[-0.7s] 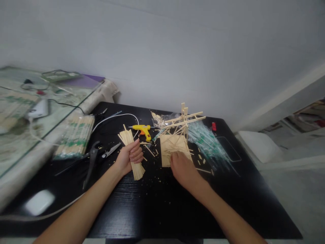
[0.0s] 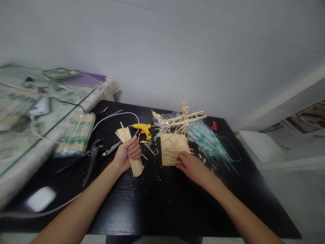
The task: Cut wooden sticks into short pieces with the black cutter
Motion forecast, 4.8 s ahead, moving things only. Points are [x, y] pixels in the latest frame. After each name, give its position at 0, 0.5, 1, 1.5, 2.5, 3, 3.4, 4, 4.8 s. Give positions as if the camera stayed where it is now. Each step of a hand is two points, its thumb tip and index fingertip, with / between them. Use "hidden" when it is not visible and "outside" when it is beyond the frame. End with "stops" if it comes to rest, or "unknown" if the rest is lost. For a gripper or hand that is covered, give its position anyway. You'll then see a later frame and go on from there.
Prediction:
left hand: [138, 137]/[129, 149] [138, 137]/[129, 149] [136, 136]/[126, 148] [129, 136]/[119, 148] [132, 137]/[122, 148] stops
right hand: [178, 164]/[177, 162] [179, 158]/[178, 160] [153, 154]/[151, 153] [153, 152]/[154, 152] [145, 159]/[147, 158] [146, 159]/[148, 158] [155, 157]/[156, 156] [180, 152]/[181, 153] [147, 145]/[145, 146]

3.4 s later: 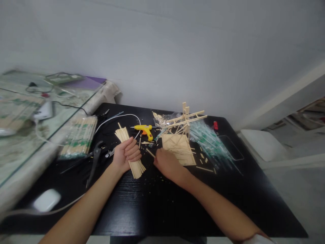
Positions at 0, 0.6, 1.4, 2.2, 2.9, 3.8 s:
bundle of long wooden sticks: [130, 152] [130, 152] [130, 152] [130, 153] [130, 152] [131, 159]
short wooden stick: [147, 142] [147, 142] [145, 143] [145, 152] hidden hidden
left hand: [135, 138]/[124, 150] [135, 139]/[125, 150] [136, 139]/[126, 150] [137, 139]/[126, 151] [135, 139]/[125, 150] [135, 152]/[125, 159]
right hand: [156, 158]/[157, 157] [182, 152]/[183, 153] [149, 146]/[147, 147] [150, 151]/[148, 152] [179, 148]/[177, 148] [145, 162]/[143, 163]

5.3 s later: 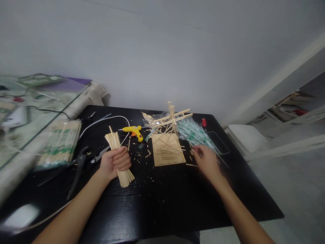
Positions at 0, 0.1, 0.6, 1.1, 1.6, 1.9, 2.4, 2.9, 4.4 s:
short wooden stick: [192, 165] [193, 165] [193, 165] [187, 156] [169, 145] hidden hidden hidden hidden
short wooden stick: [129, 144] [129, 144] [129, 144] [129, 144] [129, 144] [129, 144] [129, 144] [129, 145] [139, 168]
left hand: [125, 149]/[114, 158] [125, 149]/[114, 158] [126, 152]/[115, 160] [128, 152]/[117, 161] [127, 152]/[116, 160] [123, 158]/[113, 165] stops
right hand: [193, 150]/[192, 150] [186, 150]/[185, 151] [201, 166]/[199, 166] [191, 157]/[189, 160] [173, 147]/[171, 149] [135, 157]/[132, 155] [129, 161]/[124, 153] [129, 163]/[126, 154] [149, 166]/[146, 169]

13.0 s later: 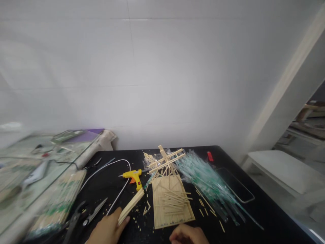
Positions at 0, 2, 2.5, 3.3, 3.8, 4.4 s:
bundle of long wooden sticks: [129, 207] [136, 197] [132, 202] stops
single long wooden stick: hidden hidden [157, 212] [181, 227] outside [181, 243]
left hand: [125, 216]/[124, 222] [128, 202]/[130, 206] [141, 218]/[143, 221] outside [44, 208]/[61, 218] [86, 198]/[76, 195]

